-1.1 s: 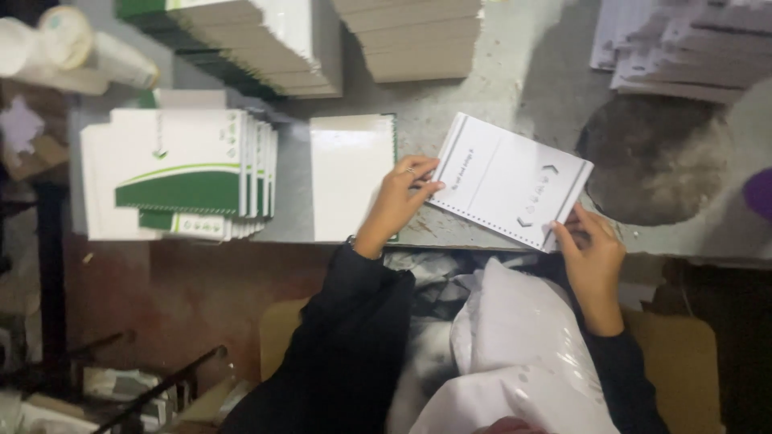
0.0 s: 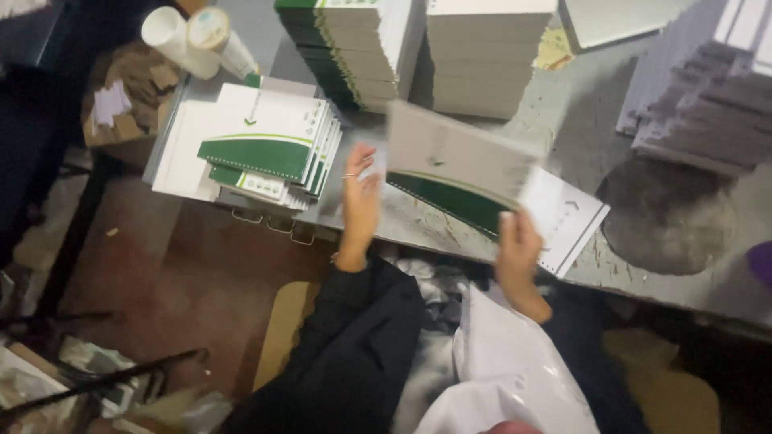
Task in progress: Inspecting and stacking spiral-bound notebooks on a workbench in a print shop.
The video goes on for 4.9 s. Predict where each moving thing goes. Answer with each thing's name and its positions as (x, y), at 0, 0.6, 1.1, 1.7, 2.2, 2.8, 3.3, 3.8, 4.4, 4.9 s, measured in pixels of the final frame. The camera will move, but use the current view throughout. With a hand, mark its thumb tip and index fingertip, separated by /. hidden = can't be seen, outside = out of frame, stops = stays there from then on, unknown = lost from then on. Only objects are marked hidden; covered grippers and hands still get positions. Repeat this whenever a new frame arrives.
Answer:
green and white notebook cover: (460, 169) (541, 203) (534, 199) stops
left hand: (379, 169)/(369, 146) (472, 187)/(472, 182) (465, 187)/(467, 178) (466, 186)/(467, 179) (468, 185)/(468, 179) (468, 185)/(469, 179) (474, 191)/(465, 181) stops
right hand: (505, 216)/(503, 217) (577, 255)/(599, 243) (573, 251)/(593, 241) (571, 247)/(590, 237) (573, 247)/(591, 236) (573, 246)/(592, 236) (570, 246)/(593, 234) (577, 269)/(559, 281) (583, 270)/(567, 278) (601, 280)/(582, 275)

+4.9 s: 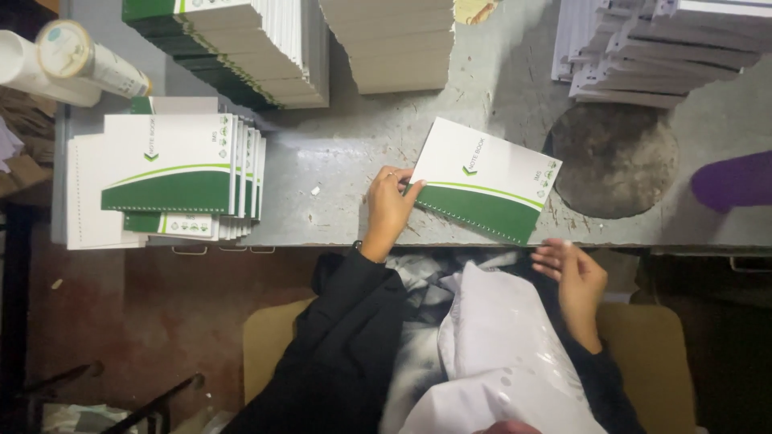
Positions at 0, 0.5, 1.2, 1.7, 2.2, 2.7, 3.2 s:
green and white notebook cover: (484, 181) (482, 181) (489, 196) (482, 196) (416, 202) (266, 234) (147, 179)
left hand: (422, 184)/(412, 175) (423, 185)/(414, 175) (423, 194)/(417, 184) (444, 229)/(450, 226) (373, 232)/(371, 205) (213, 252)/(211, 234) (89, 249)/(114, 231)
right hand: (563, 244)/(545, 241) (530, 270)/(529, 249) (524, 246)/(530, 262) (513, 250)/(522, 272) (521, 218)/(485, 190) (312, 238)/(297, 208) (197, 188)/(198, 183)

